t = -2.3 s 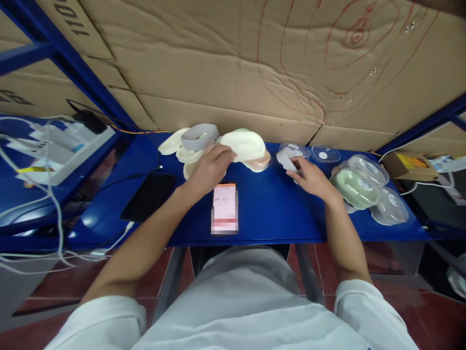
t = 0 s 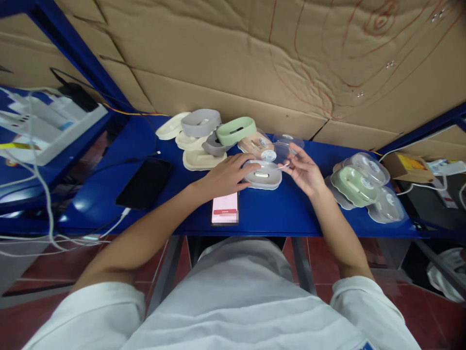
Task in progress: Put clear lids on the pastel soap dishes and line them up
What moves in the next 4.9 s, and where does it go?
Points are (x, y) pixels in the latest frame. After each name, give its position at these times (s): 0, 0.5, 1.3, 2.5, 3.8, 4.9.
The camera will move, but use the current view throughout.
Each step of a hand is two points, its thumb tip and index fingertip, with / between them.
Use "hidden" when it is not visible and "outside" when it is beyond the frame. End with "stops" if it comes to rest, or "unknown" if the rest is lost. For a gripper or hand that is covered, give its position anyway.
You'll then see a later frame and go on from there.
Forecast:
grey soap dish insert: (264, 175) (264, 175) (261, 173) (311, 165) (322, 155) (322, 155)
clear lid with sticker: (280, 154) (258, 170) (257, 170) (312, 162) (321, 154) (321, 154)
peach soap dish insert: (255, 145) (255, 145) (255, 145) (255, 145) (258, 141) (284, 150)
green soap dish insert: (237, 130) (237, 130) (237, 130) (237, 130) (237, 128) (246, 137)
left hand: (249, 181)/(259, 168) (248, 181)/(254, 173) (249, 178)/(256, 172) (252, 182)/(255, 179) (233, 147)/(236, 131) (237, 154)/(245, 145)
right hand: (291, 160)/(288, 146) (270, 184)/(265, 160) (266, 187)/(265, 163) (298, 171)/(303, 163) (267, 149)/(261, 147) (292, 153)/(291, 157)

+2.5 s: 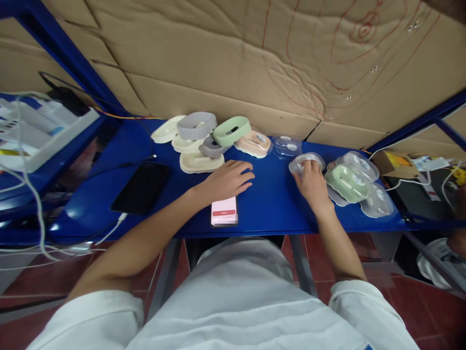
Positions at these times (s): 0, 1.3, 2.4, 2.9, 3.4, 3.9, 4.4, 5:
grey soap dish insert: (306, 164) (316, 154) stops
clear lid with sticker: (307, 161) (315, 153) stops
peach soap dish insert: (253, 144) (255, 143) (279, 151) (266, 164) (260, 175) stops
cream soap dish base: (250, 153) (250, 153) (250, 153) (267, 186) (259, 190) (263, 189) (263, 189) hidden
clear lid with sticker: (287, 146) (287, 146) (287, 146) (287, 146) (287, 146) (281, 145) (281, 147) (255, 171)
green soap dish insert: (232, 130) (234, 131) (242, 139) stops
left hand: (250, 182)/(252, 180) (230, 149)/(232, 133) (234, 156)/(241, 147) (247, 185)/(249, 189) (248, 187)/(249, 189) (251, 190)/(254, 191) (248, 184)/(255, 178) (249, 185)/(252, 176)
right hand: (294, 171)/(298, 163) (263, 150)/(257, 149) (287, 153)/(286, 157) (275, 182)/(266, 177) (268, 194)/(257, 189) (281, 153)/(284, 141) (286, 150)/(283, 140) (260, 190)/(254, 175)

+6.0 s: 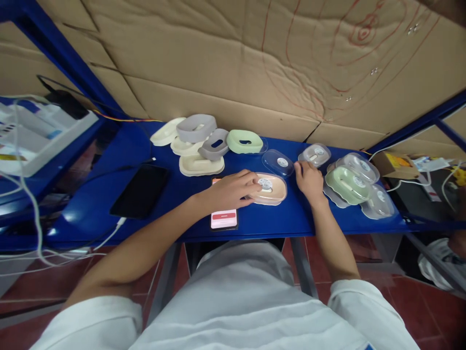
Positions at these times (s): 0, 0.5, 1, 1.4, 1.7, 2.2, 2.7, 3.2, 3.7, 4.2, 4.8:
peach soap dish insert: (269, 189) (273, 191) (306, 148) (309, 140) (314, 140) stops
clear lid with sticker: (268, 186) (272, 188) (308, 146) (310, 138) (315, 137) stops
clear lid with sticker: (278, 162) (278, 162) (278, 162) (278, 162) (277, 161) (273, 159) (288, 153) stops
green soap dish insert: (245, 142) (245, 142) (245, 142) (245, 142) (245, 142) (248, 150) (255, 174) (267, 168) (272, 164) (283, 167) (272, 171)
grey soap dish insert: (197, 127) (197, 127) (197, 127) (197, 127) (197, 127) (197, 127) (199, 125) (231, 132) (250, 158) stops
cream soap dish base: (184, 147) (184, 147) (184, 147) (184, 147) (184, 147) (184, 147) (184, 147) (184, 147) (206, 146) (232, 144) (264, 187)
left hand: (254, 195)/(257, 193) (257, 198)/(261, 197) (257, 191)/(264, 185) (253, 187)/(257, 182) (241, 168)/(251, 151) (243, 164)/(247, 163) (216, 140)/(212, 126) (226, 147)/(228, 140) (212, 147)/(206, 132) (238, 162)/(241, 155) (253, 195)/(256, 188)
right hand: (297, 165)/(297, 164) (282, 179)/(279, 161) (302, 160)/(310, 134) (307, 142)/(310, 126) (276, 161)/(276, 144) (263, 170)/(260, 150) (256, 188)/(253, 181) (264, 179)/(265, 175) (268, 173)/(268, 168) (283, 163)/(286, 168) (275, 181)/(276, 181)

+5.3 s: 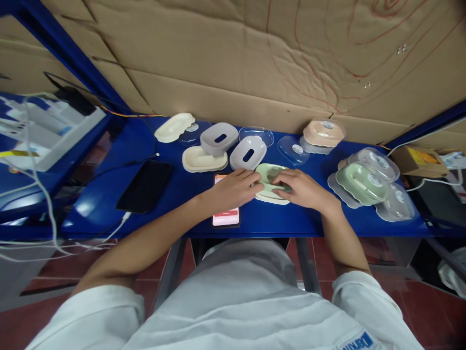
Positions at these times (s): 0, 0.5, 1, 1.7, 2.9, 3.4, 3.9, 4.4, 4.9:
clear lid with sticker: (293, 150) (293, 150) (284, 153) (266, 182) (316, 163) stops
green soap dish insert: (271, 178) (267, 184) (271, 183) (266, 184) (315, 165) stops
grey soap dish insert: (248, 154) (248, 154) (248, 154) (248, 154) (248, 154) (259, 167) (272, 154) (271, 159) (265, 172)
cream soap dish base: (204, 159) (204, 159) (204, 159) (204, 159) (204, 159) (204, 159) (220, 157) (267, 176) (259, 187)
left hand: (253, 191)/(255, 190) (257, 197)/(257, 195) (257, 193)/(261, 190) (254, 195)/(254, 186) (245, 166)/(246, 169) (212, 142)/(209, 135) (213, 161)/(213, 162) (258, 182)/(260, 180) (251, 182)/(257, 177)
right hand: (273, 190)/(271, 187) (274, 195)/(264, 186) (290, 163)/(287, 150) (276, 199)/(266, 183) (276, 175)/(269, 152) (261, 178)/(255, 172) (272, 166)/(264, 159) (272, 163)/(268, 154) (262, 193)/(249, 181)

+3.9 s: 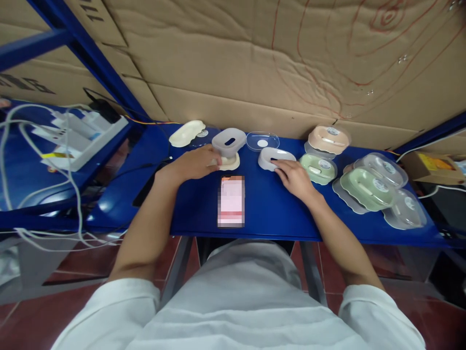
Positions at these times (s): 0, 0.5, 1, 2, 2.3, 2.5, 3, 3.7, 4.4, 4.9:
clear lid with sticker: (263, 141) (263, 141) (263, 141) (270, 172) (266, 179) (262, 184) (259, 175) (257, 168) (289, 143) (289, 143)
grey soap dish insert: (276, 158) (275, 163) (269, 175) (266, 184) (266, 184) (261, 188) (259, 178) (257, 171) (289, 146) (289, 146)
grey soap dish insert: (229, 142) (229, 142) (229, 142) (229, 142) (229, 142) (229, 142) (229, 142) (229, 142) (245, 159) (282, 153)
cream soap dish base: (227, 161) (271, 180) (263, 189) (266, 195) (266, 195) hidden hidden hidden hidden hidden
cream soap dish base: (187, 133) (187, 133) (187, 133) (187, 133) (187, 133) (187, 133) (187, 133) (187, 133) (194, 128) (223, 127)
left hand: (220, 165)/(220, 165) (262, 185)/(264, 183) (256, 185)/(262, 181) (257, 182)/(272, 176) (260, 189)/(267, 177) (257, 195)/(263, 180) (254, 187)/(260, 178) (255, 178)/(260, 169) (199, 140)/(199, 125) (215, 143)/(223, 137)
right hand: (276, 170)/(269, 163) (276, 167)/(272, 159) (266, 196)/(253, 184) (285, 154)/(274, 161) (274, 175)/(267, 159) (265, 201)/(259, 171) (262, 192)/(256, 166) (264, 182)/(261, 162) (272, 178)/(253, 162) (282, 157)/(280, 156)

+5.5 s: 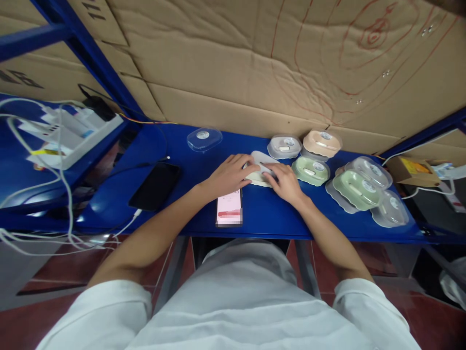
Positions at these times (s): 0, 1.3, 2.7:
grey soap dish insert: (265, 164) (255, 167) (233, 149)
cream soap dish base: (256, 177) (253, 178) (233, 158)
clear lid with sticker: (205, 139) (223, 142) (232, 148)
left hand: (249, 179)/(258, 171) (218, 149)/(219, 140) (222, 159)/(226, 148)
right hand: (264, 174)/(261, 168) (261, 180)/(261, 158) (277, 162)/(284, 143)

